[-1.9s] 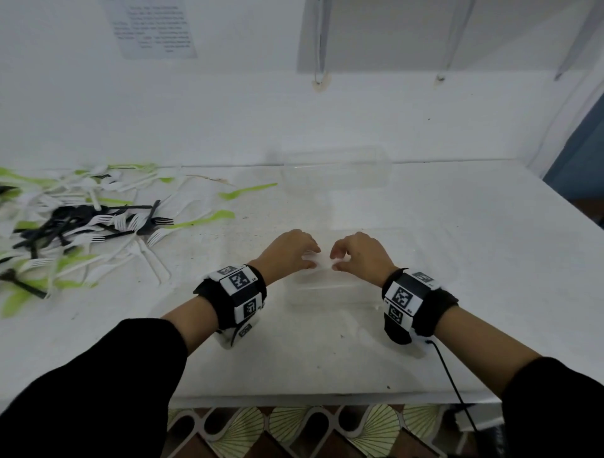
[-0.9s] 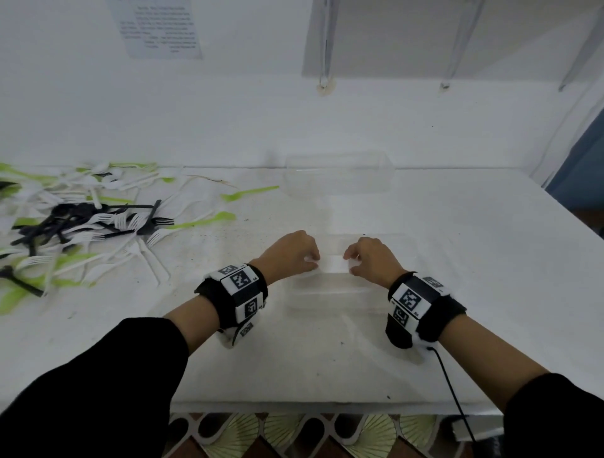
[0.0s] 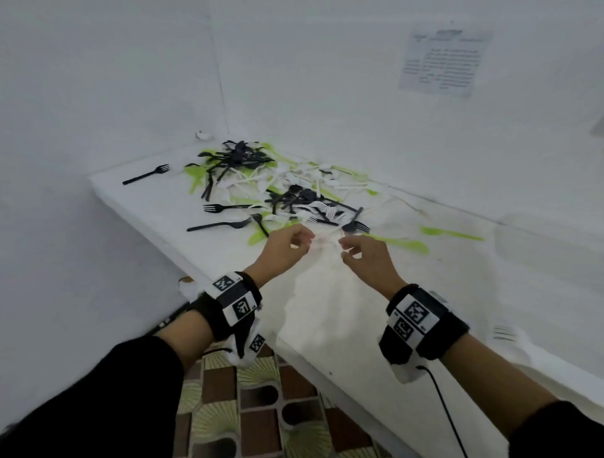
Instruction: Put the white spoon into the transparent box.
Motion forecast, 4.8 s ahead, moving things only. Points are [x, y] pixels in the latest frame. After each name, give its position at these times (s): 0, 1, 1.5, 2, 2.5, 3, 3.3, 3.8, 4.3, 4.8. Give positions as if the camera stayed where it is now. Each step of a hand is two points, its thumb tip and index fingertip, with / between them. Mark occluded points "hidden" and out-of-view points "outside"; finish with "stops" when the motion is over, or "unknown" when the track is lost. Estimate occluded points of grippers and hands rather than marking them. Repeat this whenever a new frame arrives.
bunch of white plastic spoons: hidden hidden hidden hidden hidden hidden [314, 156] [312, 169] [311, 147] [301, 168]
left hand: [305, 243]/[311, 238] [275, 183]/[281, 181] [297, 172]/[302, 171] [280, 156]/[287, 155] [282, 164]/[283, 163] [286, 145]/[281, 150] [285, 170]/[274, 166] [279, 140]/[288, 138] [285, 170]/[275, 164] [277, 144]/[273, 146]
right hand: [343, 255]/[339, 244] [304, 190]/[304, 184] [317, 178]/[316, 176] [316, 182]/[319, 179] [317, 174]/[319, 170] [305, 182]/[314, 185] [308, 164]/[309, 168] [302, 180]/[313, 179] [311, 154]/[307, 161] [304, 178]/[307, 175]

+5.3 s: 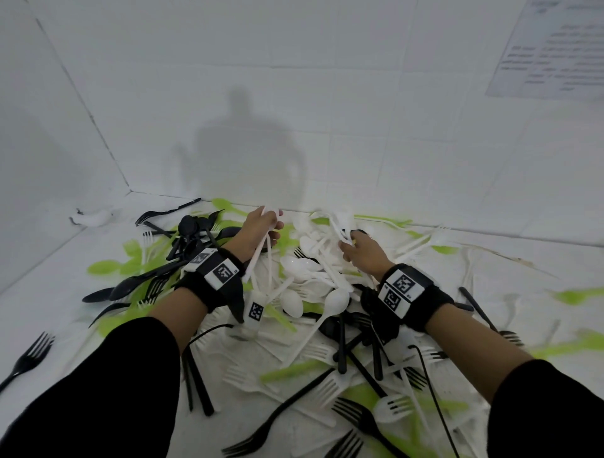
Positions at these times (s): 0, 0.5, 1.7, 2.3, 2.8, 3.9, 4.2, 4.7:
bunch of white plastic spoons: [340, 229] [333, 213] [332, 246] [333, 217] [317, 244] [346, 214] [343, 224] [327, 272]
left hand: [273, 219]/[279, 216] [297, 263]/[282, 253] [270, 214]/[277, 213] [299, 273]/[297, 268] [290, 269]/[285, 257] [294, 215]/[287, 220] [291, 231]/[298, 233] [285, 257]/[284, 257]
right hand: [338, 243]/[345, 249] [319, 227]/[333, 237] [328, 267]/[344, 270] [328, 233]/[330, 239] [316, 267]/[327, 263] [343, 233]/[339, 244] [334, 239]/[340, 244] [317, 298]/[340, 289]

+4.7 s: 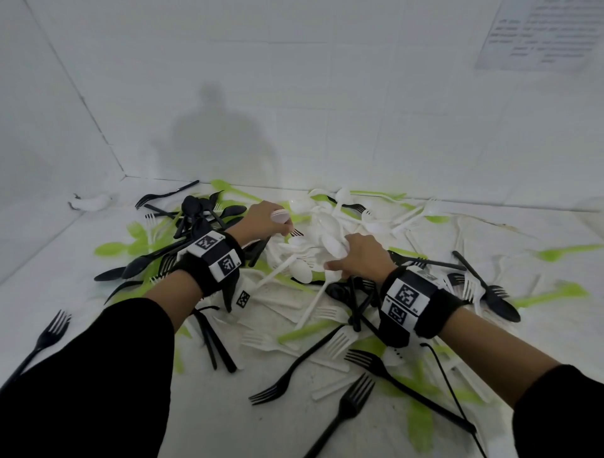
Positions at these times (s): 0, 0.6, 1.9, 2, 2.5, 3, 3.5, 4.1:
bunch of white plastic spoons: [332, 241] [350, 244] [367, 239] [369, 240] [371, 249] [365, 251] [360, 257] [354, 258]
left hand: [291, 230]/[290, 229] [296, 290]/[311, 268] [339, 200]/[347, 218] [356, 213]/[355, 224] [353, 225]/[356, 230] [349, 213]/[354, 231] [337, 229]/[341, 225] [337, 218]/[340, 222]
right hand: [323, 265]/[345, 256] [337, 270]/[350, 261] [360, 249]/[366, 250] [359, 250]/[365, 252] [369, 257]/[381, 273] [365, 259]/[371, 262] [364, 260]/[368, 257] [371, 258]/[372, 264]

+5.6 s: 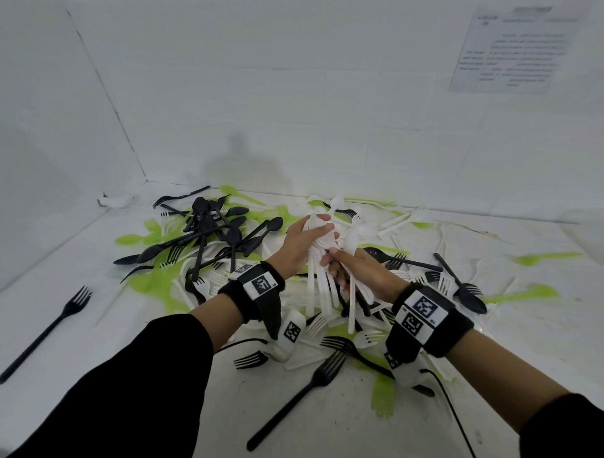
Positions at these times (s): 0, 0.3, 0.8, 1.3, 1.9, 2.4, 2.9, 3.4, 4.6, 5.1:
bunch of white plastic spoons: [322, 255] [310, 261] [323, 262] [321, 255] [321, 243] [441, 258] outside outside outside outside
left hand: [330, 226]/[329, 221] [319, 226]/[318, 223] [326, 223]/[325, 230] [323, 213]/[317, 211] [317, 217]/[318, 211] [441, 240]/[445, 235] outside outside outside outside
right hand: [329, 245]/[320, 264] [365, 230]/[360, 240] [332, 244]/[330, 241] [321, 236]/[316, 256] [327, 246]/[324, 255] [457, 275]/[463, 273] outside outside outside outside

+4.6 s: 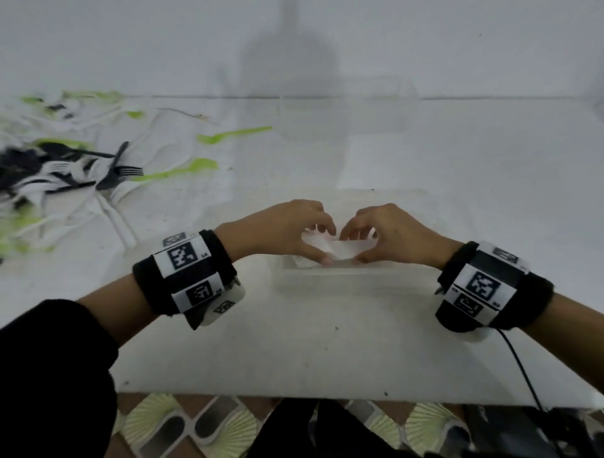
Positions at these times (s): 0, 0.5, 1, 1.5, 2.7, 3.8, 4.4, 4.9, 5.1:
stack of white plastic forks: hidden [357, 227] [350, 243] [321, 248] [335, 245] hidden hidden hidden hidden
bunch of white plastic spoons: [340, 246] [320, 245] [322, 228] [317, 232] [333, 231] hidden hidden hidden hidden
left hand: [332, 263]/[336, 236] [316, 263]/[323, 216] [313, 235]/[326, 216] [311, 251]/[324, 220] [310, 250]/[324, 219] outside outside outside outside
right hand: [351, 261]/[340, 240] [380, 247]/[372, 226] [374, 258]/[364, 236] [328, 261]/[326, 238] [349, 259]/[342, 219] outside outside outside outside

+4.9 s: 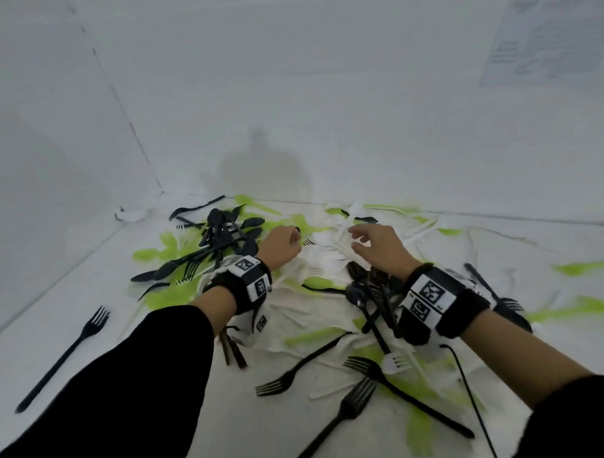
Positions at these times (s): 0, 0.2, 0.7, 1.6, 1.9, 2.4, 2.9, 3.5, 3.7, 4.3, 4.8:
small bunch of white plastic spoons: hidden hidden [299, 221] [308, 242] [292, 203] [282, 215] [294, 205] [288, 200] [286, 198] [280, 192] [293, 206]
handful of white plastic spoons: hidden hidden hidden [340, 223] [343, 226] [346, 201] [331, 242] [362, 194] [354, 207] [327, 253] [354, 216]
left hand: [298, 245]/[296, 241] [310, 252]/[302, 243] [296, 213]/[297, 208] [315, 255]/[300, 239] [302, 203]/[300, 203] [291, 193]/[294, 194] [307, 209]/[302, 208] [312, 220]/[290, 216] [309, 224]/[293, 215] [292, 179]/[286, 179] [310, 195]/[311, 196]
right hand: [353, 244]/[349, 231] [355, 234]/[349, 229] [351, 252]/[350, 247] [338, 249]/[347, 245] [353, 240]/[358, 249] [347, 215]/[348, 228] [342, 266]/[341, 260] [359, 206]/[363, 214] [353, 217]/[363, 221] [339, 266]/[339, 258] [350, 241]/[354, 235]

